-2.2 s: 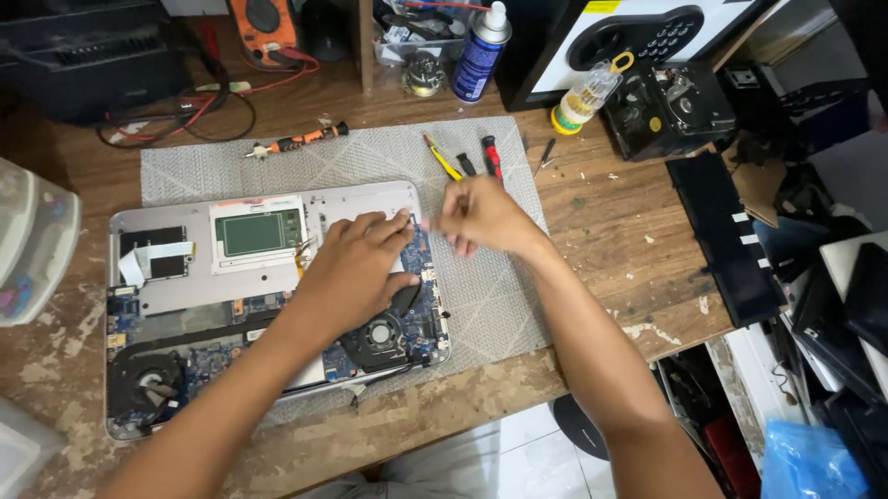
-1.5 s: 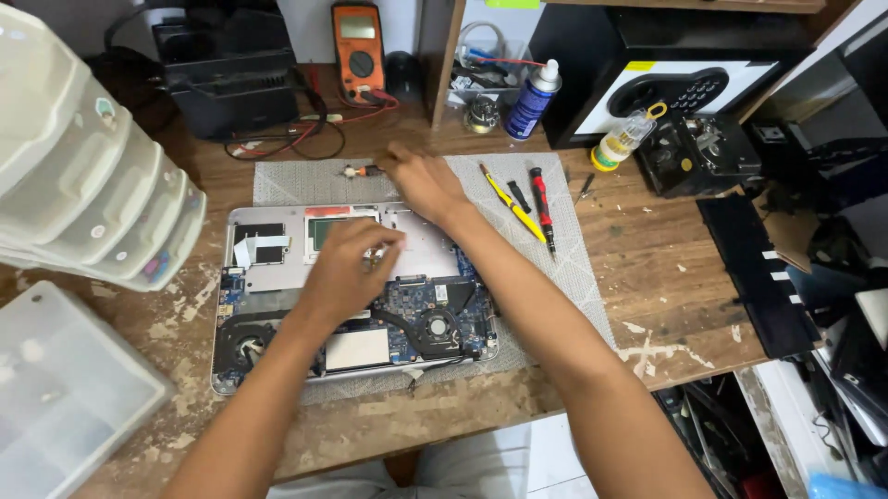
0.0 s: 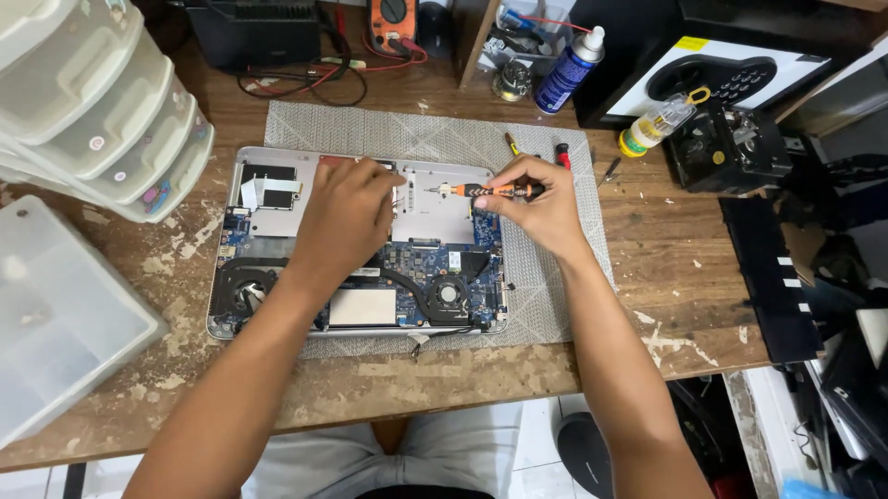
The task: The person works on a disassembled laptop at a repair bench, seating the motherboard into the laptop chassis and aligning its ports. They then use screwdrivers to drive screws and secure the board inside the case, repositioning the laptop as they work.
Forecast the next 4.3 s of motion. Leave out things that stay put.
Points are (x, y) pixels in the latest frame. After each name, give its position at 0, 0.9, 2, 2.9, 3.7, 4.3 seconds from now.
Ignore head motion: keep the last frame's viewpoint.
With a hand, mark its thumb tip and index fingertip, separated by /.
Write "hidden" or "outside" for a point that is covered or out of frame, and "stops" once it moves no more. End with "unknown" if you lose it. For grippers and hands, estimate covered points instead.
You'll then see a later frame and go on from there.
orange and black screwdriver: (488, 191) (480, 179) (491, 174) (495, 178) (537, 156) (535, 164)
left hand: (386, 196)/(403, 185) (374, 206)/(401, 185) (430, 209)/(436, 200) (426, 213)/(431, 212) (432, 230)/(438, 212) (495, 255)/(490, 222)
right hand: (475, 202)/(488, 183) (473, 186)/(494, 158) (495, 172)/(525, 136) (480, 188)/(533, 139) (523, 171)/(571, 129) (519, 182)/(553, 140)

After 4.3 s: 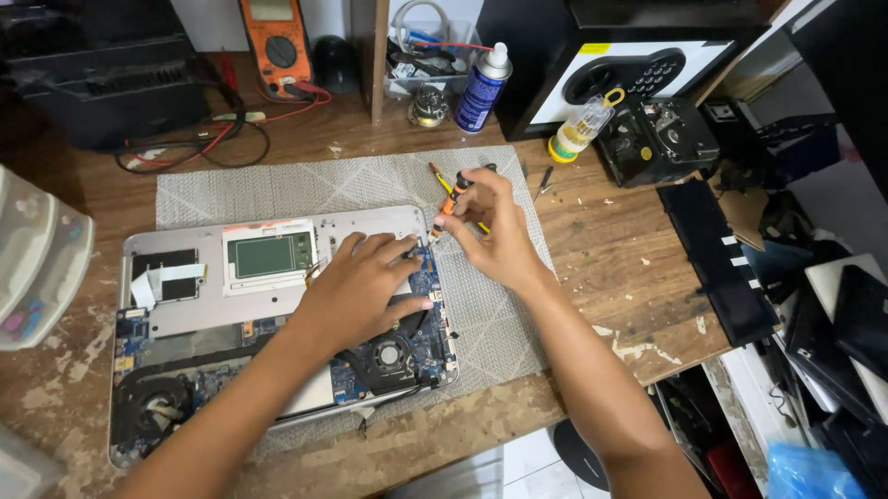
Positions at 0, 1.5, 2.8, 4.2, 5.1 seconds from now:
orange and black screwdriver: (452, 202) (448, 210) (442, 212) (470, 240) (470, 240)
red and black screwdriver: (479, 248) (479, 248) (479, 248) (518, 186) (465, 203)
left hand: (430, 303)/(421, 265) (418, 292)/(419, 254) (420, 292)/(417, 258) (426, 299)/(424, 250) (426, 300)/(419, 248)
right hand: (442, 220)/(467, 173) (438, 234)/(454, 191) (435, 237)/(449, 194) (511, 184)/(520, 153) (461, 211)/(477, 160)

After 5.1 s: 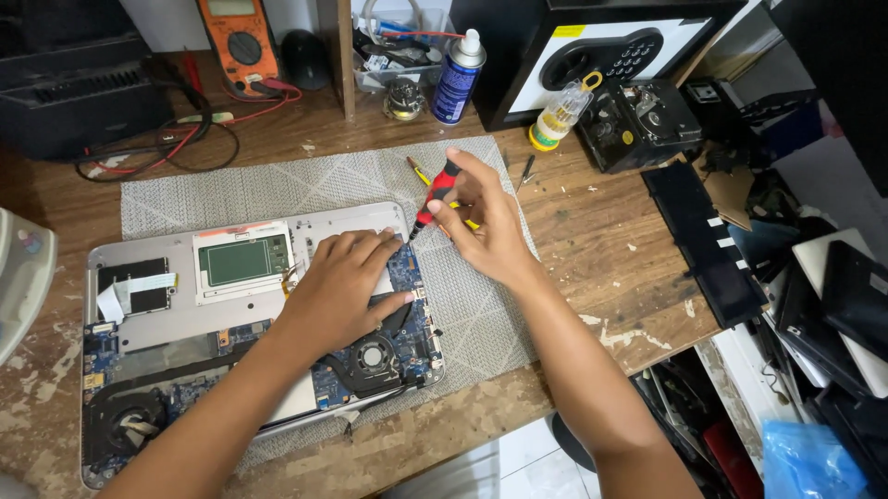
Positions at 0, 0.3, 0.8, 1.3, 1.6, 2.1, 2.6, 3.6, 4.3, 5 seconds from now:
red and black screwdriver: (436, 197) (421, 213) (423, 208) (425, 205) (426, 204) (422, 207) (423, 204) (424, 202) (423, 202) (443, 194)
right hand: (439, 206)/(452, 152) (416, 227)/(411, 175) (411, 232)/(422, 186) (411, 230)/(428, 181) (414, 223)/(434, 169) (408, 228)/(426, 178) (412, 225)/(427, 165) (413, 222)/(429, 161) (407, 220)/(437, 170) (419, 210)/(469, 151)

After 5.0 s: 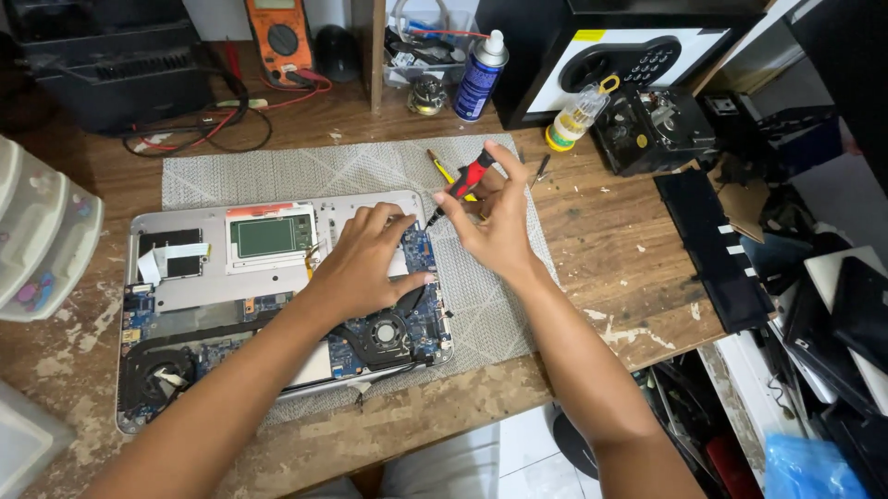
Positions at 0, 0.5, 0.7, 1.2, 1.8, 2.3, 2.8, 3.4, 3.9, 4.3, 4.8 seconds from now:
red and black screwdriver: (463, 183) (459, 185) (457, 186) (440, 196) (443, 192) (439, 191) (467, 183) (461, 185) (461, 186) (461, 186) (452, 190)
right hand: (440, 198)/(490, 143) (437, 199)/(482, 146) (438, 201)/(477, 150) (430, 214)/(445, 168) (430, 214)/(451, 164) (427, 212)/(450, 165) (445, 198)/(495, 144) (443, 203)/(485, 149) (440, 203)/(482, 148) (441, 202)/(484, 149) (435, 208)/(466, 155)

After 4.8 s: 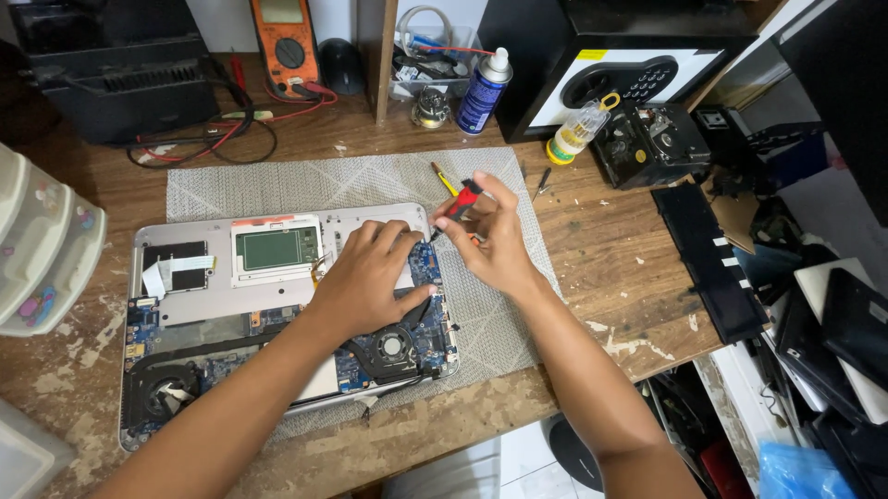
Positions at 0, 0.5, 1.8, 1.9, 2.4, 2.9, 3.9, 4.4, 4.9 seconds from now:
red and black screwdriver: (459, 205) (443, 217) (489, 197) (486, 201) (476, 207) (469, 207) (446, 217) (526, 185) (523, 192)
left hand: (428, 290)/(419, 240) (429, 291)/(419, 240) (393, 270)/(412, 241) (393, 268)/(412, 241) (395, 267)/(414, 244) (396, 268)/(417, 248) (400, 267)/(417, 248) (468, 376)/(468, 288) (460, 352)/(463, 287)
right hand: (442, 223)/(474, 171) (434, 230)/(451, 184) (460, 207)/(512, 151) (457, 211)/(509, 153) (449, 215)/(493, 159) (445, 220)/(481, 166) (435, 232)/(443, 186) (488, 190)/(562, 136) (515, 210)/(517, 176)

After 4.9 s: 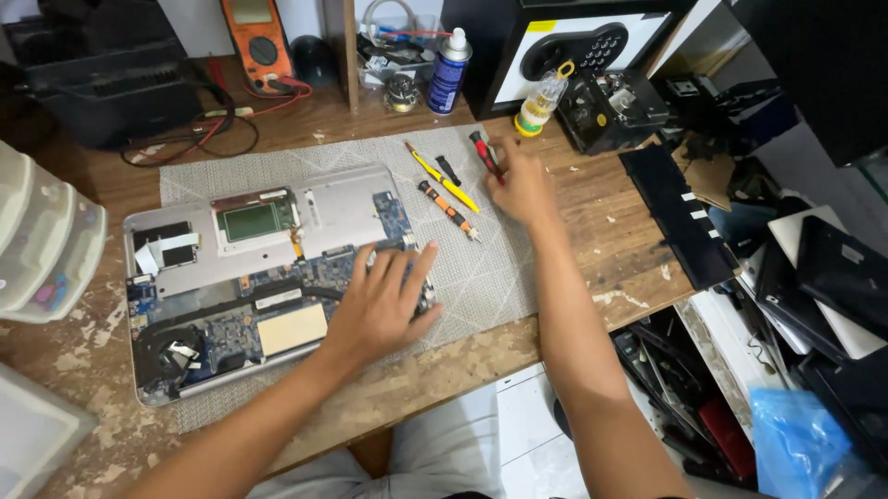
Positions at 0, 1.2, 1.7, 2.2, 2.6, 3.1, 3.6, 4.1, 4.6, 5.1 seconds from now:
small yellow-handled brush: (444, 180) (448, 226) (449, 239) (447, 220) (448, 242) (452, 235) (449, 238) (445, 242) (449, 242) (457, 251)
left hand: (440, 308)/(437, 247) (411, 259)/(411, 256) (406, 257)/(410, 255) (408, 256)/(413, 254) (414, 254)/(412, 252) (413, 252)/(412, 256) (412, 252)/(413, 253) (412, 254)/(414, 253) (414, 254)/(414, 253) (408, 256)/(405, 258)
right hand: (487, 180)/(487, 149) (440, 230)/(451, 229) (437, 243)/(458, 240) (446, 226)/(464, 226) (440, 239)/(443, 251) (449, 229)/(452, 241) (442, 236)/(453, 243) (436, 243)/(442, 247) (439, 240)/(448, 251) (429, 246)/(434, 258)

